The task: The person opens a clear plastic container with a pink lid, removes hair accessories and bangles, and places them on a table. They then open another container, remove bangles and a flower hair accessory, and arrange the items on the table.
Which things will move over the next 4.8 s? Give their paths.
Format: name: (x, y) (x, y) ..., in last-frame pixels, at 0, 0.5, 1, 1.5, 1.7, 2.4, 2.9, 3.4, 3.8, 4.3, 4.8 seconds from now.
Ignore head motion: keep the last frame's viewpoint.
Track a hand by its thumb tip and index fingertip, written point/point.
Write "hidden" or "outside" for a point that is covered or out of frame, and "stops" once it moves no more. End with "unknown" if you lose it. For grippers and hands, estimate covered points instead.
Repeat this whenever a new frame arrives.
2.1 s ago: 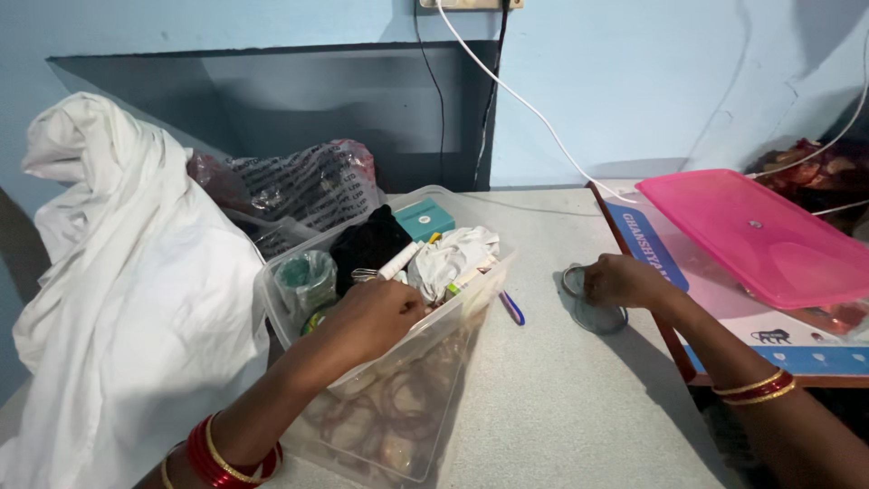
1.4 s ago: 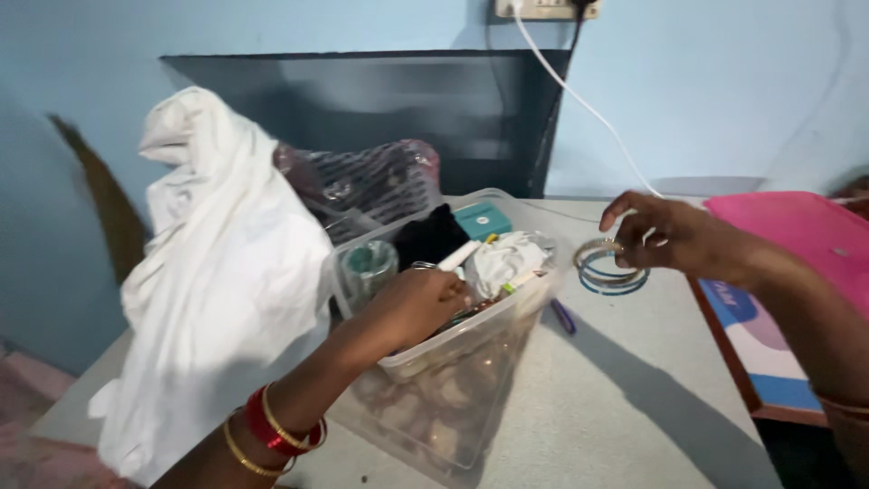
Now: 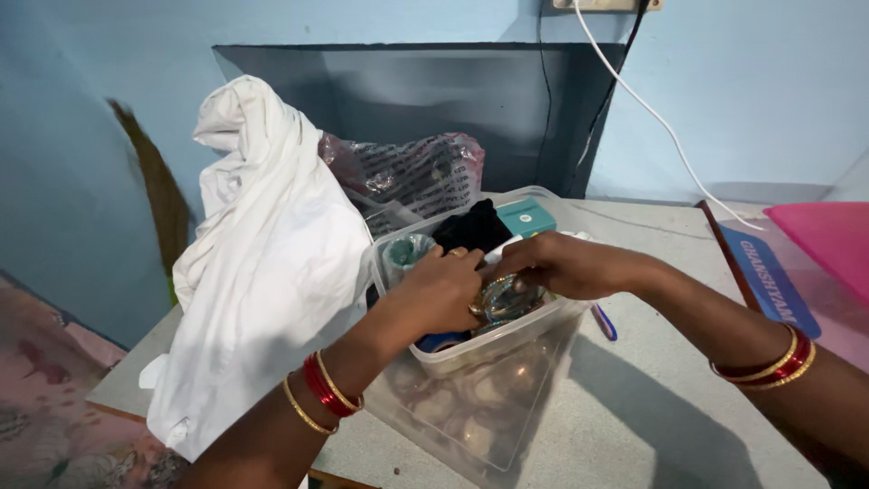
bunch of blue and gold bangles: (506, 299) (493, 304) (504, 303) (489, 313) (487, 317) (502, 313) stops
black scrunchie: (456, 234) (456, 234) (456, 234) (456, 234) (456, 234) (456, 234) (456, 235) (456, 236) (476, 257) (486, 286) (664, 331)
left hand: (479, 319)/(472, 287) (465, 309)/(474, 278) (486, 296)/(487, 291) (452, 319)/(456, 320) (449, 325)/(446, 329) (504, 276)/(480, 231) (479, 249)/(469, 230) (445, 256)/(445, 241) (457, 228)/(448, 218) (496, 301)/(495, 260) (411, 277)/(365, 255)
right hand: (524, 280)/(480, 281) (511, 301)/(482, 299) (515, 282)/(511, 282) (504, 300)/(490, 295) (501, 308)/(497, 306) (510, 288)/(507, 236) (516, 257)/(498, 220) (542, 244)/(527, 216) (544, 247)/(529, 216) (525, 251)/(527, 204) (590, 248)/(591, 232)

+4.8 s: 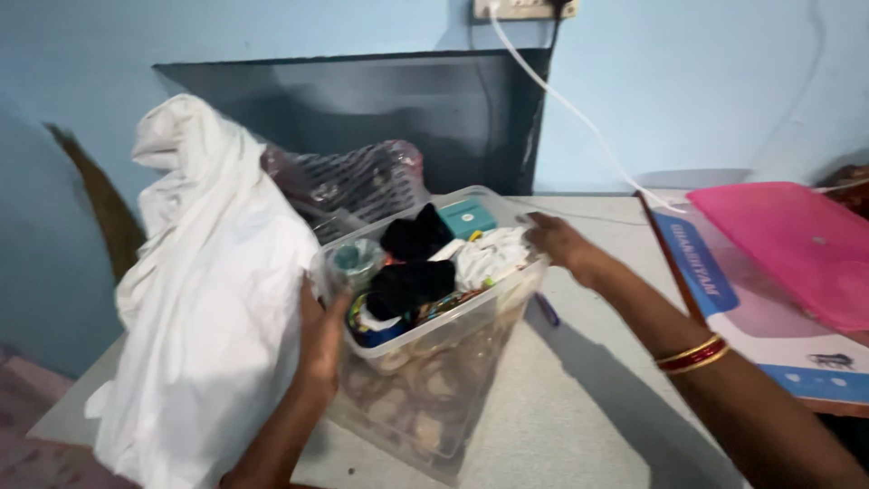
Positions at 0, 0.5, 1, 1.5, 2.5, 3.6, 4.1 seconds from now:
clear plastic tub of accessories: (429, 278) (645, 311) (673, 306) (677, 303) (678, 309) (676, 339) (666, 342)
pink plastic lid: (793, 244) (793, 244) (793, 244) (793, 244) (843, 236) (678, 289) (662, 295)
left hand: (350, 280)/(305, 264) (510, 313)/(493, 262) (559, 284)/(552, 236) (560, 268)/(550, 229) (557, 247)/(547, 226) (562, 269)/(549, 226) (555, 275)/(549, 219)
right hand: (527, 234)/(529, 218) (786, 298)/(786, 288) (796, 319)/(806, 301) (849, 359)/outside outside (754, 252)/(756, 207) (700, 263)/(709, 237)

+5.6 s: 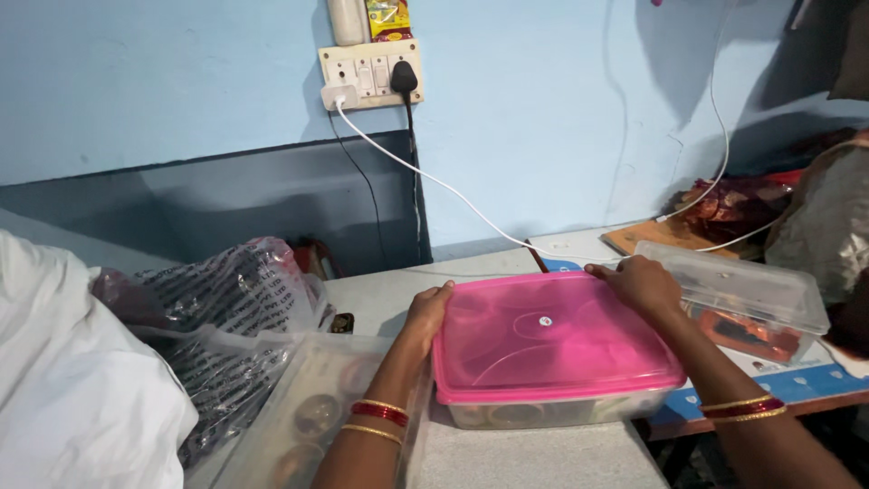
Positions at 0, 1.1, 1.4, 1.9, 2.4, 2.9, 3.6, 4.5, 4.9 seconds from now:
clear plastic tub of accessories: (554, 384) (552, 387) (551, 387) (547, 388) (552, 390) (540, 390) (540, 392) (551, 403) (551, 400)
small clear box with red bangles: (733, 302) (733, 302) (733, 302) (733, 302) (733, 302) (733, 302) (733, 302) (733, 302) (713, 297)
left hand: (450, 282)/(459, 298) (449, 285)/(456, 300) (449, 284)/(453, 299) (447, 284)/(447, 300) (449, 287)/(442, 306) (443, 287)/(444, 300) (445, 292)/(452, 303) (442, 303)/(447, 310) (441, 302)/(443, 313)
right hand: (586, 267)/(617, 287) (590, 270)/(623, 279) (589, 272)/(625, 269) (551, 279)/(577, 277) (517, 311)/(517, 275) (509, 317)/(511, 299) (508, 319)/(510, 298) (625, 266)/(642, 230) (715, 323)/(720, 295)

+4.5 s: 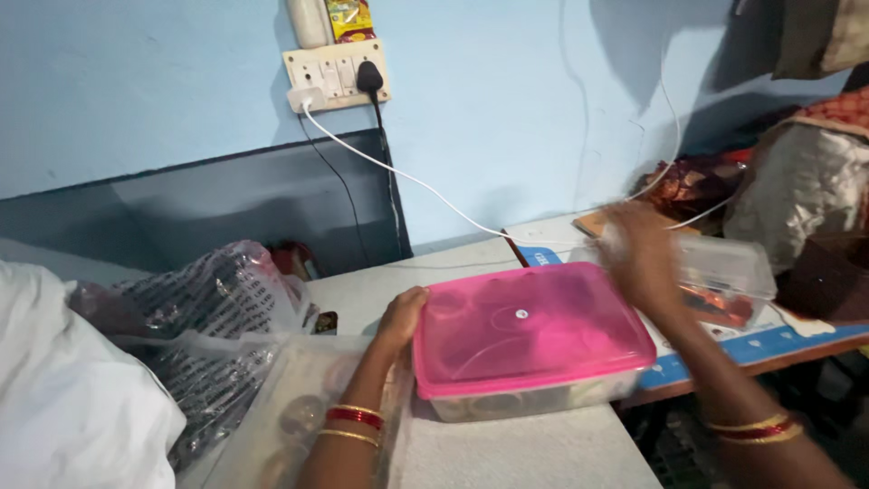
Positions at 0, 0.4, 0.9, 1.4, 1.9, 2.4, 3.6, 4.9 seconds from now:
clear plastic tub of accessories: (532, 380) (533, 377) (533, 377) (509, 387) (605, 366) (681, 320) (658, 319) (658, 319)
pink plastic lid: (527, 323) (529, 322) (531, 321) (515, 342) (603, 328) (671, 283) (643, 281) (643, 281)
small clear box with red bangles: (699, 278) (674, 268) (685, 220) (507, 308) (609, 288) (609, 288) (676, 231) (695, 255)
brown plastic basket: (828, 278) (828, 278) (828, 278) (828, 278) (828, 278) (868, 258) (747, 204) (758, 204)
left hand: (423, 291)/(429, 298) (422, 290)/(425, 301) (422, 289)/(429, 298) (424, 287)/(435, 294) (493, 273)/(494, 275) (622, 273)/(572, 243) (715, 288)/(743, 268) (745, 303)/(738, 279)
right hand: (592, 244)/(607, 208) (680, 294)/(682, 267) (713, 215)/(720, 211) (552, 345)/(545, 300) (691, 358)/(692, 332) (821, 288)/outside (746, 225)/(774, 193) (821, 256)/(815, 233)

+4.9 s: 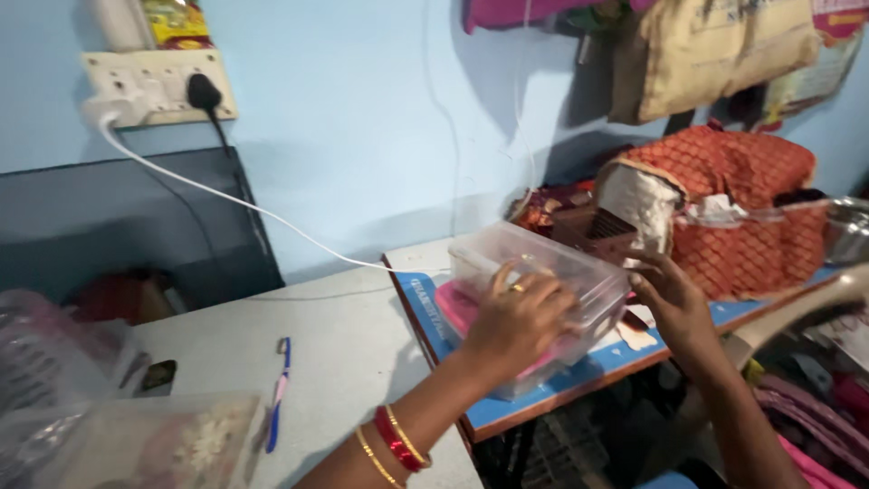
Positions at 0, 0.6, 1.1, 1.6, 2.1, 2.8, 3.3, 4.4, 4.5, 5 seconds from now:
small clear box with red bangles: (539, 283) (506, 275) stops
cream comb: (634, 330) (641, 328) (647, 326) (575, 223) (458, 258) stops
long dark brown comb: (634, 319) (646, 312) (654, 307) (591, 188) (526, 238) (403, 294) (332, 332) stops
flat clear jewelry case: (163, 443) (163, 443) (163, 443) (163, 443) (163, 443) (163, 443) (163, 443) (273, 442) (282, 435) (269, 446)
blue and pink toothbrush: (278, 394) (278, 394) (278, 394) (278, 394) (278, 394) (278, 394) (278, 394) hidden hidden (365, 380)
left hand: (577, 329)/(572, 305) (512, 366)/(472, 301) (499, 362)/(477, 321) (502, 364)/(479, 322) (500, 372)/(483, 325) (496, 371)/(477, 324) (268, 402)/(264, 335) (199, 443)/(178, 409) (208, 433)/(191, 400) (189, 446)/(181, 428)
right hand: (637, 277)/(633, 255) (613, 327)/(621, 315) (669, 323)/(662, 306) (677, 280)/(663, 242) (577, 259)/(576, 252) (518, 314)/(502, 280) (456, 295)/(455, 283) (364, 354)/(364, 346) (368, 354)/(368, 345) (356, 350)/(363, 359)

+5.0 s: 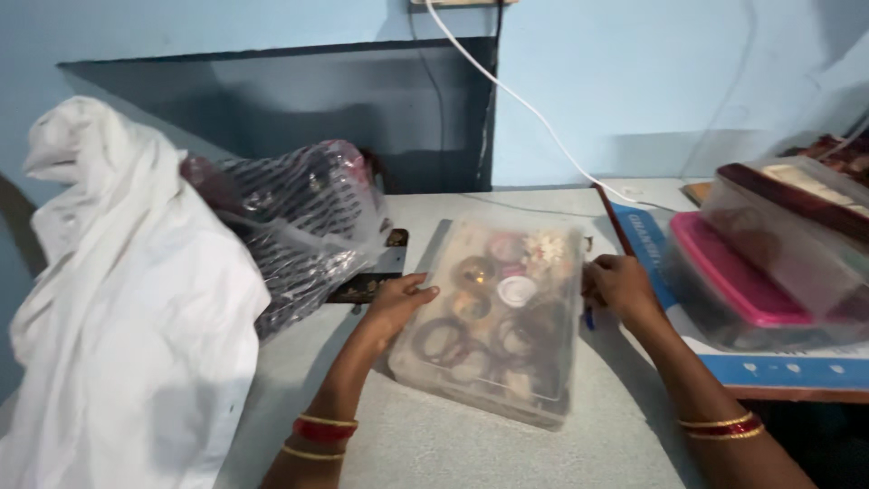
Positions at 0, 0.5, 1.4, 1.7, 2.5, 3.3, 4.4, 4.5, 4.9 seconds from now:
flat clear jewelry case: (494, 315) (512, 309) (521, 328) (523, 335) (520, 312) (522, 316) (514, 334) (517, 329) (510, 314)
blue and pink toothbrush: (588, 292) (601, 268) hidden hidden (698, 309) (698, 309) hidden hidden hidden
left hand: (438, 289)/(425, 276) (439, 301)/(424, 290) (452, 361)/(436, 315) (462, 375)/(439, 328) (435, 293)/(429, 277) (399, 263)/(414, 254) (385, 258)/(395, 258) (392, 258)/(401, 256) (400, 262)/(408, 261)
right hand: (585, 263)/(585, 274) (595, 252)/(597, 237) (647, 287)/(640, 285) (648, 289)/(645, 285) (603, 343)/(597, 305) (623, 392)/(579, 360) (459, 205)/(452, 186) (450, 181)/(449, 158) (612, 165)/(605, 164)

